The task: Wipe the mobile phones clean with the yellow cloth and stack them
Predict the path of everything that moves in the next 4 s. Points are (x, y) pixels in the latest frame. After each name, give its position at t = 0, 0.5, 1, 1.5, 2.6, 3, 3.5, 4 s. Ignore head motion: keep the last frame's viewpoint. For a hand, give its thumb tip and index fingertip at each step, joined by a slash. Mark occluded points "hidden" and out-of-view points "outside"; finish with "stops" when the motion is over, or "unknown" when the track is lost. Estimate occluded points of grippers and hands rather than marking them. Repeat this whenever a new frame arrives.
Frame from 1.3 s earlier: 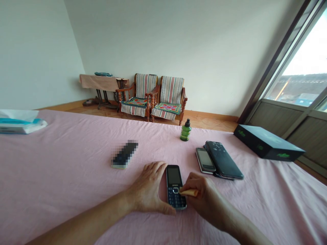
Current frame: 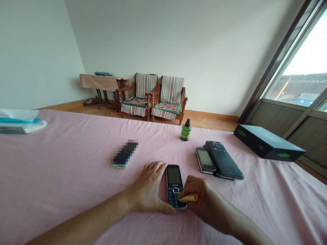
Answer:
yellow cloth: (189, 197) (185, 198) (178, 199) stops
right hand: (192, 202)/(179, 207) (187, 204)/(176, 210) (181, 203)/(169, 209) (181, 204)/(170, 211) (180, 202)/(168, 207) stops

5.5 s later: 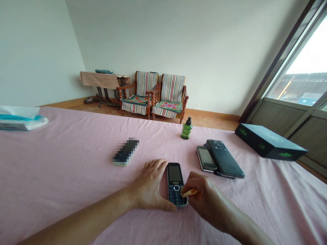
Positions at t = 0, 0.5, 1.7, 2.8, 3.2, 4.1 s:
yellow cloth: (189, 193) (188, 193) (187, 192) (191, 191) (183, 194) (181, 194)
right hand: (194, 198)/(183, 203) (193, 197)/(182, 203) (193, 198)/(180, 201) (196, 196)/(184, 201) (190, 199)/(177, 204) (187, 197)/(176, 203)

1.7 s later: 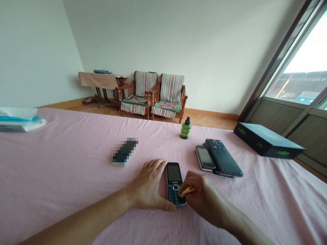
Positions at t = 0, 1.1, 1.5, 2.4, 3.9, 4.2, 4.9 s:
yellow cloth: (186, 191) (190, 190) (182, 193) (180, 194) (187, 199) (186, 193) (185, 191)
right hand: (192, 197)/(179, 201) (195, 195)/(183, 200) (189, 198)/(176, 203) (186, 197)/(175, 203) (196, 204)/(180, 210) (193, 198)/(179, 204) (192, 196)/(179, 201)

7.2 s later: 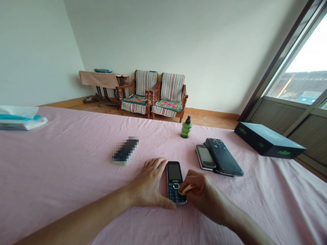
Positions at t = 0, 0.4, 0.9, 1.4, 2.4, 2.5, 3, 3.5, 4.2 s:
yellow cloth: (186, 189) (186, 188) (186, 188) (184, 189) (181, 196) stops
right hand: (191, 195)/(179, 199) (192, 195)/(179, 198) (192, 195)/(180, 198) (191, 196)/(177, 197) (190, 201)/(174, 206) (190, 201)/(175, 208) (187, 200)/(177, 208) stops

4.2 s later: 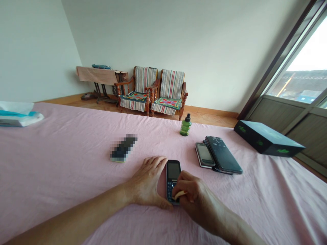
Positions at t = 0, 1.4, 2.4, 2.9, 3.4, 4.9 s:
yellow cloth: (179, 195) (189, 187) (176, 187) (174, 199) (184, 197) (187, 190)
right hand: (186, 199)/(176, 206) (195, 190)/(184, 193) (183, 192)/(169, 191) (179, 202)/(166, 207) (190, 202)/(180, 205) (192, 195)/(183, 195)

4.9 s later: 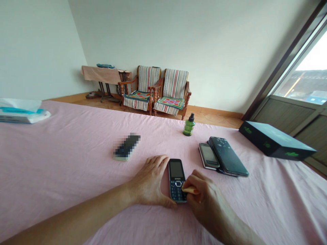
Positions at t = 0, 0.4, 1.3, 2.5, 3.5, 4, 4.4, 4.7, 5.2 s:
yellow cloth: (190, 191) (182, 191) (184, 190) (182, 190) (178, 191) (180, 191) (191, 187) (194, 187) (193, 192)
right hand: (195, 196)/(187, 196) (186, 196)/(176, 198) (188, 195)/(177, 198) (187, 196)/(176, 198) (186, 196)/(174, 198) (188, 197)/(176, 199) (195, 191)/(188, 197) (200, 193)/(190, 197) (199, 198)/(190, 202)

